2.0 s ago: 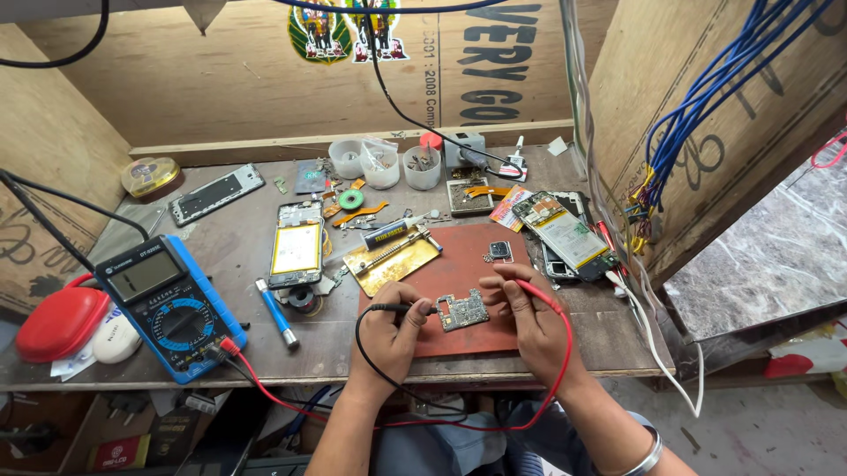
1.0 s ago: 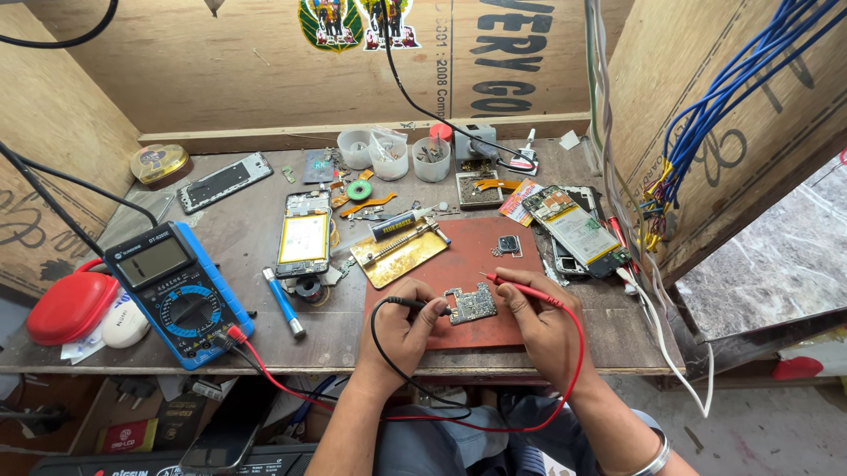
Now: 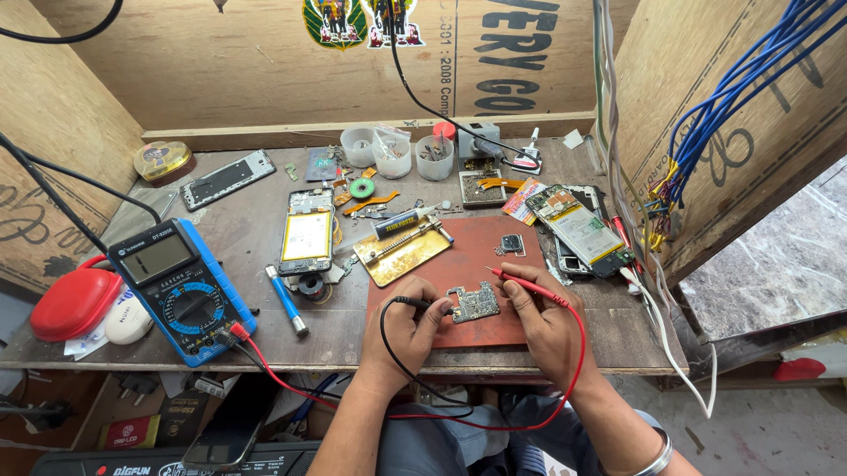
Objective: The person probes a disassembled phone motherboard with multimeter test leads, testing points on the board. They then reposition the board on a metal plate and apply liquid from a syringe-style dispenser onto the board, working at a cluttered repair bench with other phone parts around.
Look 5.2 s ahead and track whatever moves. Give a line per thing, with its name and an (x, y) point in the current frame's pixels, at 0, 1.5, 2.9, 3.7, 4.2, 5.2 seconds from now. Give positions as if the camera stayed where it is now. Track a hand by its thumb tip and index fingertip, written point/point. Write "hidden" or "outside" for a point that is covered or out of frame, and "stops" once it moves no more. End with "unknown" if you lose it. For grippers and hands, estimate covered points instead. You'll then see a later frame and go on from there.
black multimeter probe: (421, 304) (474, 341) (485, 343) (503, 376) (524, 385) (536, 389)
red multimeter probe: (528, 286) (590, 352) (597, 362) (628, 396) (651, 405) (663, 410)
left hand: (450, 300)/(436, 309) (508, 338)/(489, 345) (520, 342)/(503, 348) (545, 373)/(521, 379) (567, 379)/(542, 387) (578, 387)/(553, 394)
right hand: (511, 287)/(505, 271) (568, 354)/(562, 336) (571, 366)/(563, 352) (604, 403)/(593, 385) (627, 411)/(613, 392) (640, 419)/(624, 398)

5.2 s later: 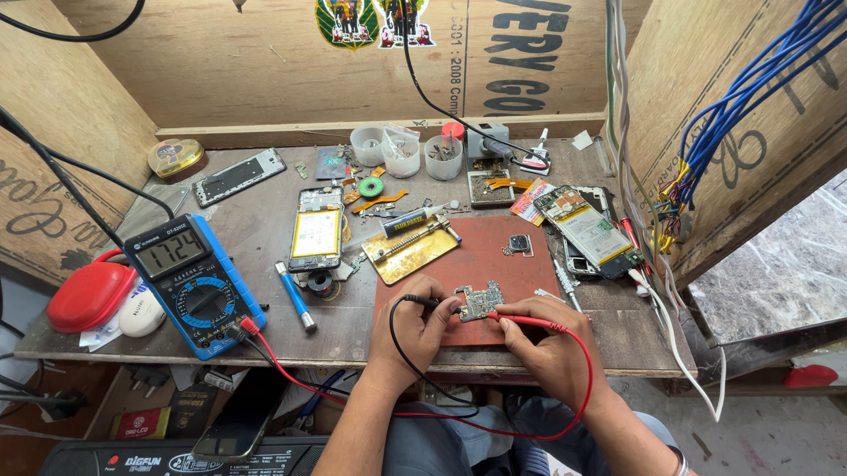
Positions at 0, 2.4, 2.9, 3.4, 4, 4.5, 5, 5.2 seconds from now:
black multimeter probe: (429, 301) (431, 308) (432, 308) (434, 313) (428, 313) stops
red multimeter probe: (525, 320) hidden hidden (530, 335) (527, 334) (520, 341) (522, 341) (530, 336)
left hand: (458, 299)/(444, 308) (462, 307)/(448, 314) (463, 306)/(449, 314) (463, 311)/(452, 318) (458, 311)/(445, 318) stops

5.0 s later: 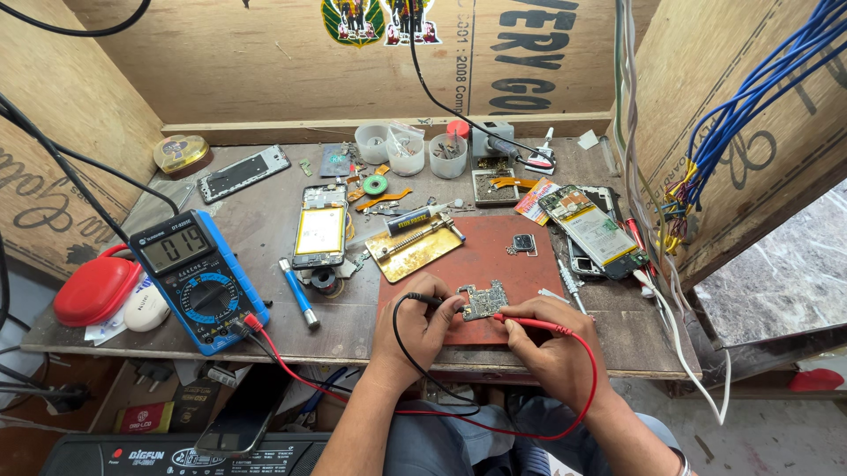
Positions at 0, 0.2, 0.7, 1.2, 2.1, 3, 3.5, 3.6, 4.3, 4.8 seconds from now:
black multimeter probe: (431, 299) (432, 297) (430, 299) (445, 295) (447, 294) (481, 223) (494, 191) (493, 187) (475, 164) (459, 155)
red multimeter probe: (529, 323) (538, 317) (532, 320) (550, 319) (561, 319) (584, 244) (595, 202) (595, 198) (573, 175) (564, 173)
left hand: (461, 297)/(449, 305) (463, 294)/(451, 303) (461, 296)/(447, 304) (476, 293)/(461, 302) (482, 288)/(467, 298) (512, 217)/(497, 229) (519, 186)/(506, 197) (518, 182)/(506, 194) (500, 157)/(488, 169) (486, 149)/(473, 162)
right hand: (512, 325)/(505, 313) (517, 318)/(511, 308) (513, 324)/(506, 313) (528, 322)/(520, 311) (538, 319)/(532, 308) (563, 249)/(556, 239) (575, 200)/(570, 196) (573, 196)/(569, 192) (554, 172)/(551, 168) (544, 173)/(541, 170)

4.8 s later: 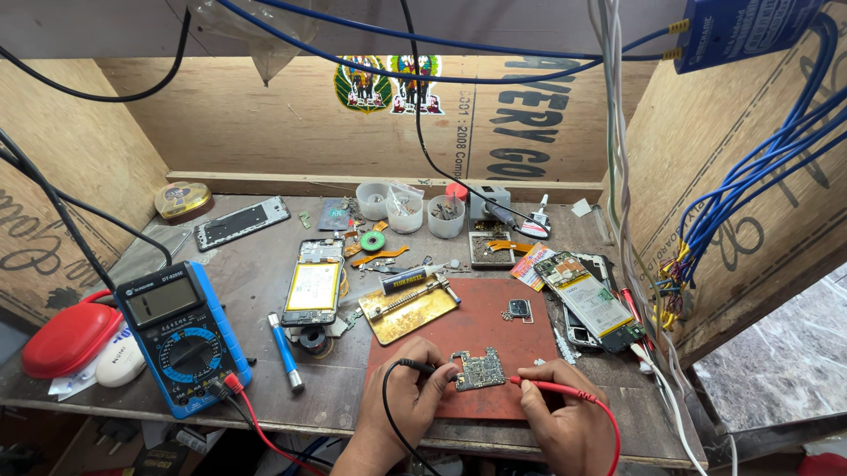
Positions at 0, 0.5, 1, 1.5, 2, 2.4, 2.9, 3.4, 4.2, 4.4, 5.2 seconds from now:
black multimeter probe: (422, 368) (409, 378) (399, 441) outside (471, 450) (472, 443) (459, 454) (458, 466) outside outside hidden
red multimeter probe: (549, 386) (539, 399) (541, 462) outside (610, 471) (606, 466) outside outside outside outside hidden
phone motherboard: (479, 369) (479, 369) (479, 369) (479, 369) (479, 369) (479, 369) (479, 369) (479, 369) (479, 369) (479, 369) outside
left hand: (455, 365)/(439, 374) (442, 376)/(427, 384) (438, 442)/(422, 451) outside (508, 449)/(491, 456) (509, 444)/(491, 449) (495, 457)/(477, 461) (496, 468)/(477, 472) outside outside outside
right hand: (526, 383)/(523, 375) (513, 398)/(512, 389) (517, 461)/(515, 451) outside (581, 467)/(578, 456) (576, 462)/(573, 453) (562, 473)/(559, 463) outside/(563, 473) outside outside outside

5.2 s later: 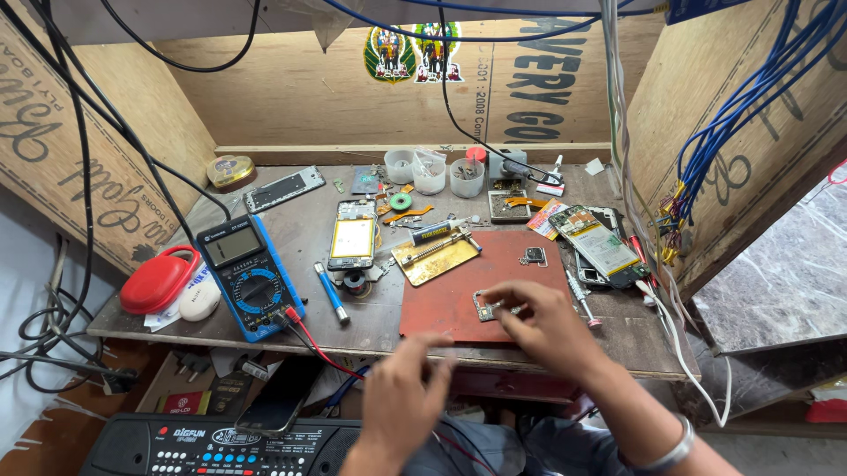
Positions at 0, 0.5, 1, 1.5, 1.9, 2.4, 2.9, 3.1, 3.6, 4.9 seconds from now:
phone motherboard: (496, 304) (503, 282) (516, 262) (523, 260) (523, 261) (523, 264) (523, 264) (517, 271) (533, 288) (526, 297)
gold metal board holder plate: (437, 254) (437, 254) (437, 254) (437, 254) (437, 254) (468, 224) (480, 244) (475, 248) (469, 263) (485, 282)
syringe dispenser with black label: (431, 234) (438, 217) (442, 201) (409, 269) (407, 256) (395, 285) (382, 314) (382, 314) (382, 314) hidden
left hand: (447, 356)/(440, 336) (437, 216)/(431, 213) (452, 204)/(442, 197) (431, 264)/(420, 249) (431, 255)/(417, 246) (457, 231)/(447, 224) (474, 248)/(465, 248) (468, 251)/(459, 249) (467, 267)/(460, 267) (453, 295)/(452, 282)
right hand: (498, 316)/(487, 300) (497, 288)/(493, 272) (519, 264)/(515, 251) (525, 264)/(524, 252) (523, 264)/(522, 254) (549, 258)/(545, 235) (547, 260)/(548, 236) (529, 271)/(536, 230) (530, 301)/(532, 272) (526, 308)/(539, 289)

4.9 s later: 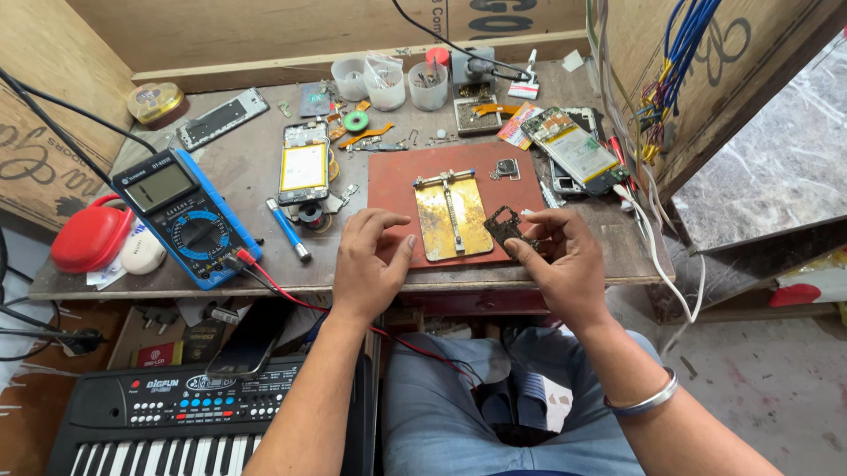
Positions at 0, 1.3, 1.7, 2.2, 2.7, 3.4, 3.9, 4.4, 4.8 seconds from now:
phone motherboard: (511, 231) (519, 199) (522, 197) (502, 199) (503, 205) (424, 198) (421, 189) (413, 190) (413, 183)
gold metal board holder plate: (453, 217) (475, 199) (463, 202) (455, 201) (457, 202) (443, 200) (430, 188) stops
left hand: (410, 240)/(407, 222) (481, 202)/(457, 190) (455, 214)/(442, 173) (425, 211)/(418, 195) (443, 204)/(439, 187) (395, 189)/(393, 187) (383, 173)/(378, 175) (386, 190)/(387, 181) (398, 208)/(379, 163)
right hand: (512, 248)/(529, 220) (527, 208)/(542, 190) (539, 197)/(548, 191) (519, 195)/(528, 188) (518, 203)/(524, 199) (431, 207)/(431, 187) (423, 207)/(424, 179) (431, 191)/(427, 185) (418, 172)/(416, 177)

